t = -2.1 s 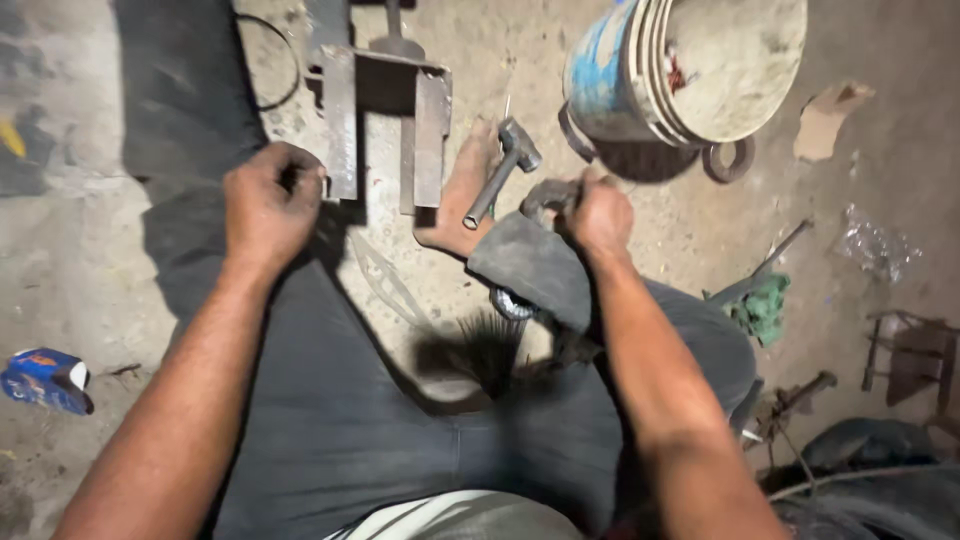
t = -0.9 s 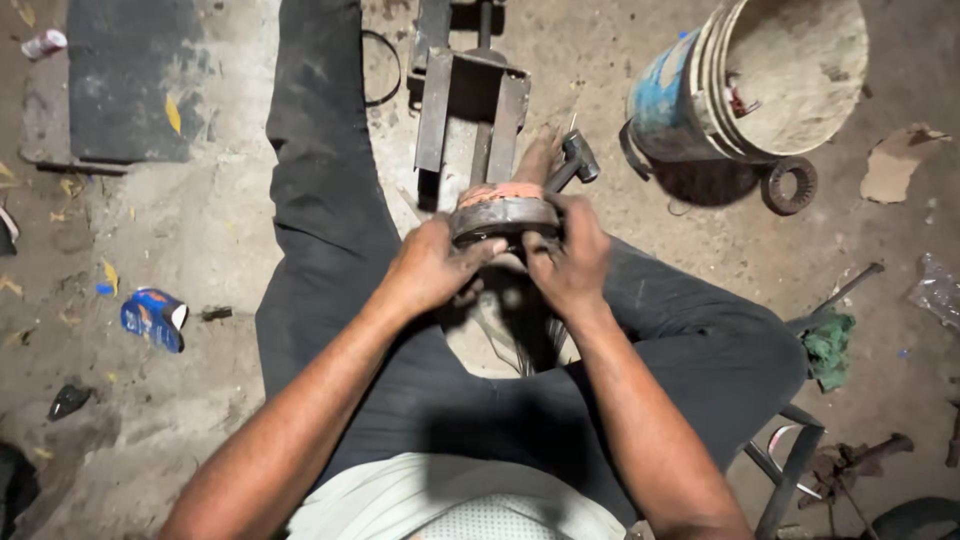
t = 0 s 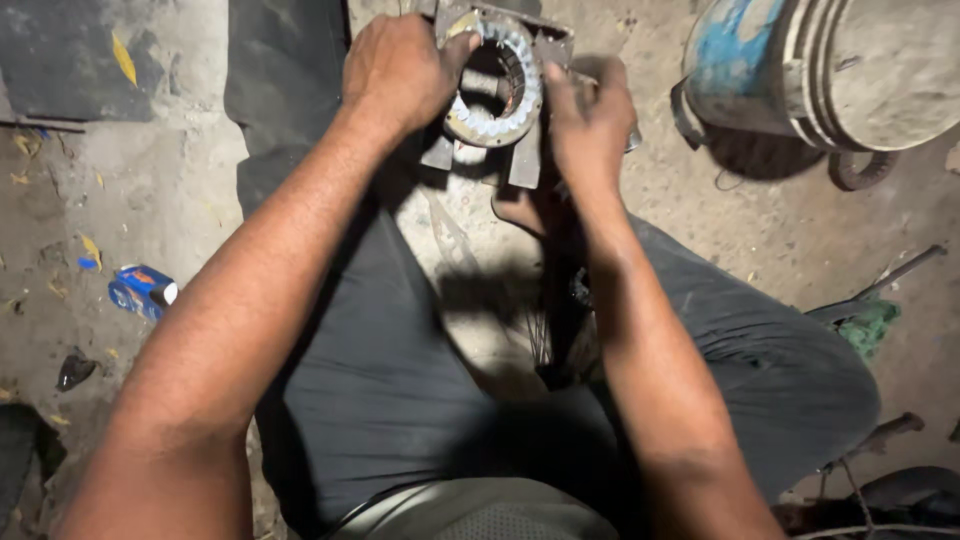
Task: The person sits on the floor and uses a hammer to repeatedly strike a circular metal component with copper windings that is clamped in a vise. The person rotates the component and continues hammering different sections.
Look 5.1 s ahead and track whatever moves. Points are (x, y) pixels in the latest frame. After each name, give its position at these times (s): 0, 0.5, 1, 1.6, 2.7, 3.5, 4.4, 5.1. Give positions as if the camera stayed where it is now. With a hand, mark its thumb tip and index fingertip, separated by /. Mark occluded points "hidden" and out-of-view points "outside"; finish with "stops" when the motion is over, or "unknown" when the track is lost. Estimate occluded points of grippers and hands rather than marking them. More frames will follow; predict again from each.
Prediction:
circular metal stator with copper windings: (489, 81) (481, 60) (509, 100) stops
metal-handled hammer: (631, 139) (631, 139) (601, 152) (746, 149) (656, 102) (636, 174) (642, 191) (722, 154)
thin metal punch: (582, 78) (543, 116) (530, 6) (530, 14) (544, 37) (542, 20) (529, 11) (544, 28)
left hand: (478, 39)/(423, 57) (550, 112)/(533, 106) (553, 26)/outside (535, 42)/(528, 16) (541, 60)/(545, 27) (545, 48)/(540, 15) (540, 26)/(525, 13) (535, 53)/(542, 17)
right hand: (557, 76)/(577, 72) (543, 149)/(571, 82) (588, 146)/(591, 154) (711, 157)/(703, 173) (629, 113)/(610, 131) (619, 185)/(601, 205) (634, 198)/(612, 222) (695, 177)/(661, 207)

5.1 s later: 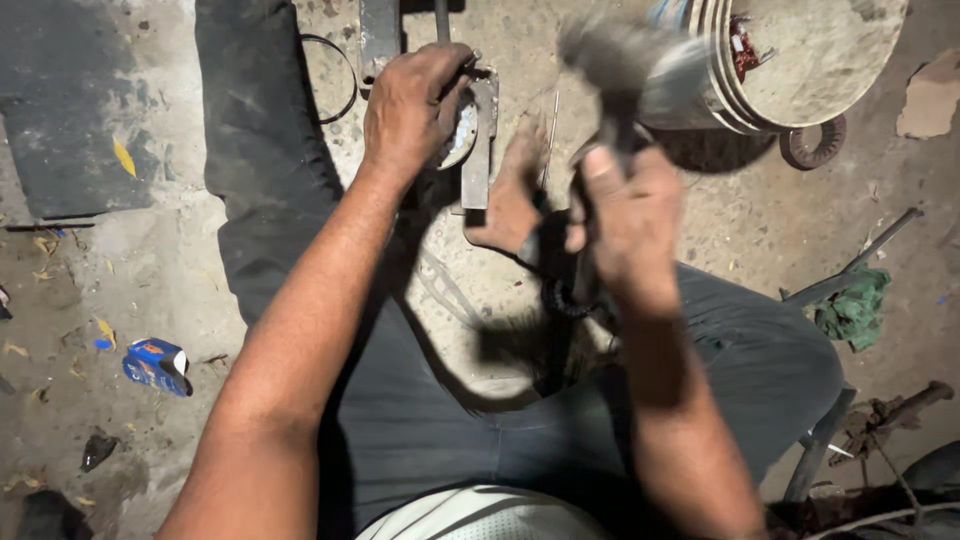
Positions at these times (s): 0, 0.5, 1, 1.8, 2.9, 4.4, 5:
circular metal stator with copper windings: (450, 129) (446, 117) (433, 118) (455, 125) (459, 126) (457, 127) (447, 112)
metal-handled hammer: (617, 132) (581, 185) (565, 211) (573, 190) (553, 205) (566, 199) (538, 205)
thin metal punch: (468, 60) (438, 36) (361, 27) (463, 54) (471, 62) (489, 87) (479, 88)
left hand: (466, 82)/(464, 51) (448, 47)/(436, 39) (372, 27)/(364, 15) (466, 66)/(462, 40) (481, 81)/(464, 65) (492, 107)/(485, 81) (486, 101)/(478, 73)
right hand: (595, 155)/(579, 187) (566, 192)/(552, 217) (556, 214)/(550, 248) (557, 199)/(551, 223) (540, 220)/(536, 241) (552, 214)/(545, 229) (524, 206)/(512, 226)

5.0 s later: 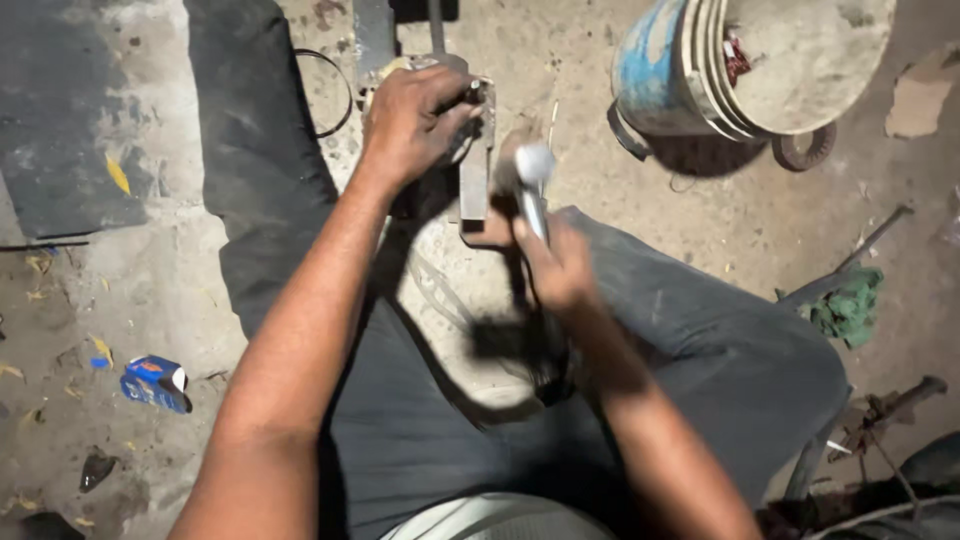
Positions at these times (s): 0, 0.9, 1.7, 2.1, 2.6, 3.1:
circular metal stator with copper windings: (441, 114) (428, 103) (430, 106) (423, 103) (435, 121) (419, 101)
metal-handled hammer: (534, 207) (658, 156) (571, 206) (674, 179) (590, 187) (603, 177)
thin metal punch: (473, 90) (493, 109) (486, 100) (494, 117) (475, 90) (487, 115)
left hand: (480, 103)/(471, 75) (490, 127)/(490, 100) (489, 120)/(481, 90) (488, 137)/(487, 111) (480, 109)/(477, 90) (487, 130)/(484, 102)
right hand: (519, 208)/(508, 229) (601, 157)/(584, 170) (561, 225)/(543, 237) (641, 210)/(625, 227) (575, 206)/(565, 235) (592, 204)/(579, 228)

